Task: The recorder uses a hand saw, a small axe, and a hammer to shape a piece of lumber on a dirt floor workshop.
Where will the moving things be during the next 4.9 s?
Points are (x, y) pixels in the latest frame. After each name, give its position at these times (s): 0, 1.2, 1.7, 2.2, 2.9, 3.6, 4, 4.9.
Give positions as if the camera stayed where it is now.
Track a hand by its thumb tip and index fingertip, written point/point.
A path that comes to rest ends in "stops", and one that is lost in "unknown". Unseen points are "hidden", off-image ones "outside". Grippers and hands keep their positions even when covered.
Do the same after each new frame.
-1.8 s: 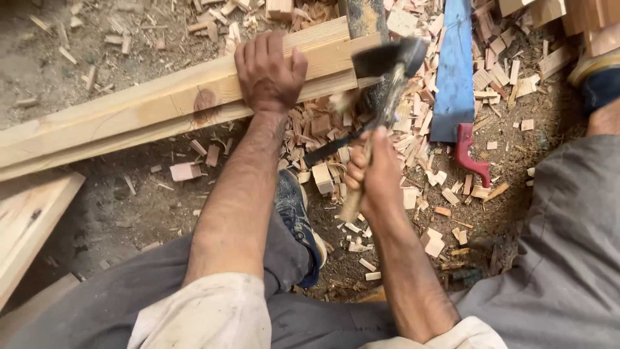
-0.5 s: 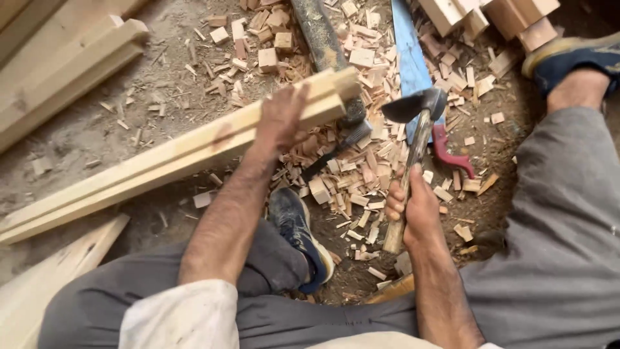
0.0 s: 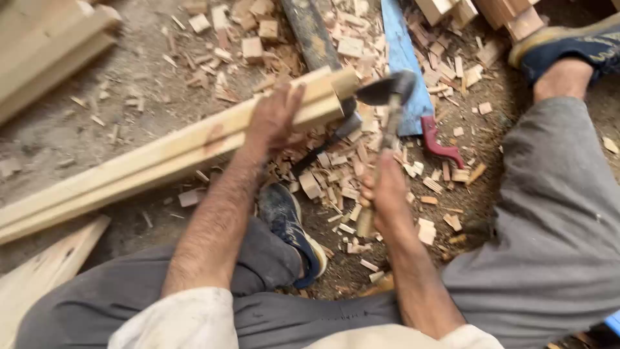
long grooved pine beam: (170, 163) (177, 154) (174, 147) (173, 147) (171, 146) (172, 145) (169, 147) (177, 145)
small axe with wooden handle: (389, 136) (450, 102) (446, 91) (406, 107) (432, 97) (366, 113) (362, 122) (402, 180)
left hand: (303, 138)/(302, 85) (304, 132)/(297, 80) (301, 130)/(293, 77) (300, 129)/(292, 78) (298, 130)/(290, 76) (301, 124)/(290, 72) (300, 124)/(288, 71) (299, 88)/(283, 71)
right hand: (392, 152)/(374, 160) (447, 107)/(417, 114) (433, 101)/(405, 114) (395, 134)/(376, 144) (432, 118)/(403, 126) (375, 123)/(355, 133) (369, 132)/(349, 143) (410, 187)/(393, 195)

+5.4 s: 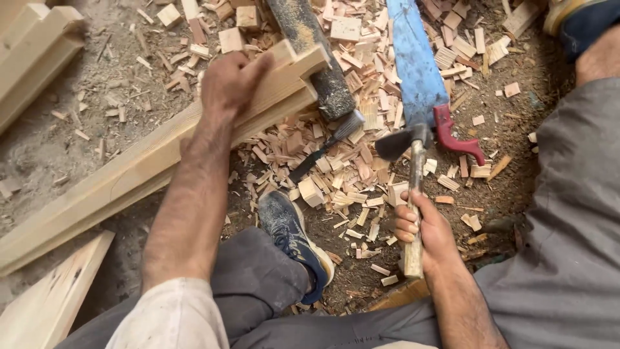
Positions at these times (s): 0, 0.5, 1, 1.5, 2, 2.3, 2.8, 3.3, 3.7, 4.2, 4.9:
long grooved pine beam: (150, 165) (157, 162) (162, 160) (155, 167) (143, 157) (144, 164) (137, 152) (161, 195) (159, 193) (159, 195) (159, 187)
small axe with wooden handle: (415, 189) (409, 213) (393, 265) (393, 265) (393, 265) (393, 265) (393, 265) (393, 265) (393, 265) (393, 265) (393, 258)
hand saw with red handle: (418, 66) (418, 66) (418, 66) (416, 59) (328, 87) (303, 51) (432, 189) (360, 128) (317, 59) (482, 251) (402, 103)
left hand: (263, 56)/(250, 81) (304, 82)/(262, 57) (300, 82)/(263, 50) (298, 87)/(259, 53) (294, 73)/(250, 41) (292, 76)/(251, 43) (300, 69)/(255, 38) (316, 123)/(287, 73) (317, 126)/(288, 69) (312, 129)/(294, 82) (312, 117)/(293, 61)
right hand: (416, 191)/(404, 196) (406, 206)/(399, 218) (400, 205)/(422, 199) (439, 141)/(460, 136) (377, 172)/(377, 199) (349, 128)/(354, 154) (457, 291)/(446, 308) (419, 220)/(416, 239) (373, 154)/(377, 178) (481, 279)/(484, 266) (384, 252)/(385, 239)

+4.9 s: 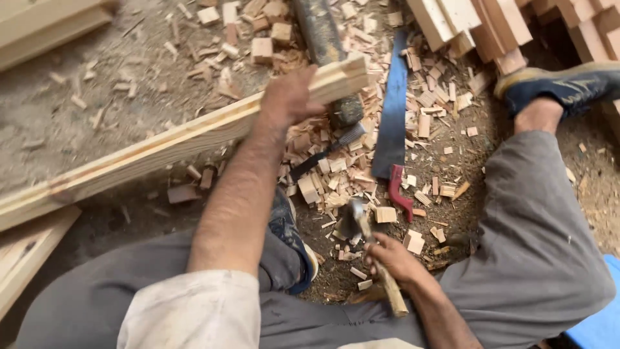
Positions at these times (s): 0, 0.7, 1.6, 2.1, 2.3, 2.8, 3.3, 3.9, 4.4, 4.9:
long grooved pine beam: (165, 155) (186, 148) (179, 145) (183, 141) (175, 142) (183, 137) (179, 145) (178, 161) (174, 153) (176, 153)
small axe with wooden handle: (375, 252) (431, 112) (452, 99) (462, 102) (390, 124) (419, 120) (387, 130) (406, 144) (447, 120) (467, 127)
left hand: (323, 114)/(314, 66) (320, 114)/(305, 69) (321, 116)/(309, 68) (317, 110)/(306, 68) (319, 112)/(308, 65) (316, 107)/(309, 68) (321, 111)/(309, 67) (312, 106)/(289, 87) (306, 112)/(284, 92) (304, 109)/(284, 91)
right hand: (367, 247)/(366, 239) (429, 127)/(404, 134) (436, 121)/(414, 127) (425, 130)/(407, 133) (391, 134)/(374, 143) (408, 138)/(389, 151) (389, 137)/(372, 147) (404, 162)/(386, 172) (439, 149)/(413, 154) (438, 147)/(416, 150)

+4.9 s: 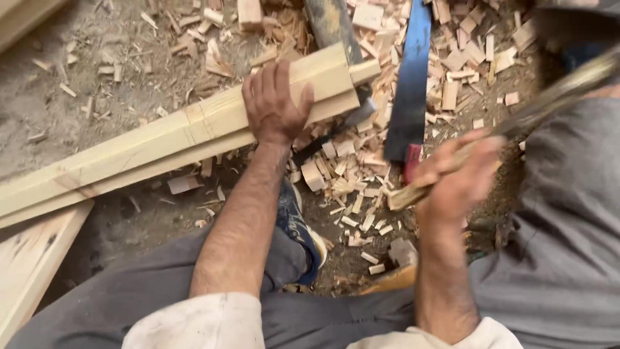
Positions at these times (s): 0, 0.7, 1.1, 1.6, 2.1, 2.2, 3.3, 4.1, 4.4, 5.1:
long grooved pine beam: (167, 143) (165, 132) (163, 137) (164, 130) (170, 127) (168, 128) (161, 147) (176, 143) (180, 129) (175, 137)
small axe with wooden handle: (518, 118) (444, 110) (415, 119) (466, 93) (452, 91) (389, 104) (437, 179) (509, 120) (450, 108) (391, 133)
left hand: (308, 79)/(283, 55) (301, 73)/(275, 47) (299, 69)/(274, 47) (295, 67)/(270, 45) (296, 66)/(271, 45) (296, 65)/(271, 43) (310, 107)/(290, 50) (321, 118)/(311, 60) (322, 118)/(313, 54) (319, 112)/(312, 52)
right hand: (474, 138)/(443, 141) (429, 140)/(406, 146) (412, 139)/(388, 147) (436, 125)/(412, 132) (422, 127)/(394, 134) (400, 125)/(377, 136) (437, 190)/(414, 198) (476, 142)/(442, 142) (442, 135)/(415, 146) (395, 147)/(379, 155)

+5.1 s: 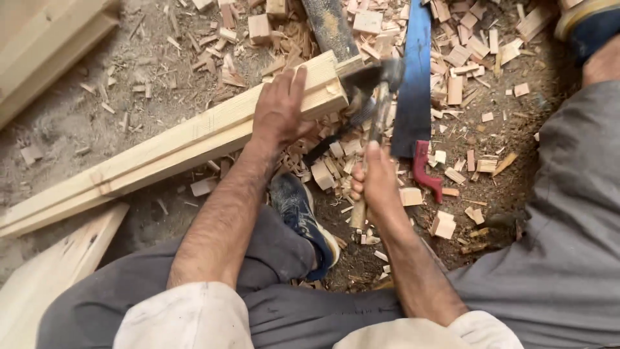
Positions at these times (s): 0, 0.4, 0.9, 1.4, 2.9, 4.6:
long grooved pine beam: (184, 147) (182, 146) (179, 146) (185, 150) (162, 172) (228, 121)
small axe with wooden handle: (375, 131) (390, 120) (384, 122) (415, 103) (396, 232) (508, 143)
left hand: (313, 120)/(302, 66) (311, 117)/(300, 61) (310, 116)/(296, 60) (310, 117)/(295, 63) (272, 96)/(260, 72) (251, 158)/(217, 96)
right hand: (379, 143)/(366, 152) (404, 132)/(385, 149) (385, 132)/(368, 142) (401, 125)/(384, 135) (396, 227)/(406, 235) unknown

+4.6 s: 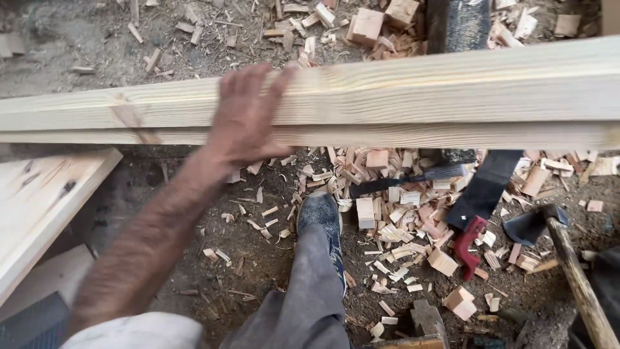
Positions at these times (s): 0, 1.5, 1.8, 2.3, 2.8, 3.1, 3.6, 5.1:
long grooved pine beam: (291, 107) (364, 108) (337, 79) (348, 80) (346, 83) (339, 77) (338, 70) (337, 68)
hand saw with red handle: (487, 184) outside (528, 133) (518, 100) (507, 145) (512, 106) (501, 153) (491, 216)
left hand: (291, 157)/(291, 68) (420, 33)/outside (489, 65)/(461, 20) (495, 62)/(448, 37) (497, 62)/(450, 34) (501, 56)/(451, 31) (504, 45)/(458, 20) (502, 15)/outside

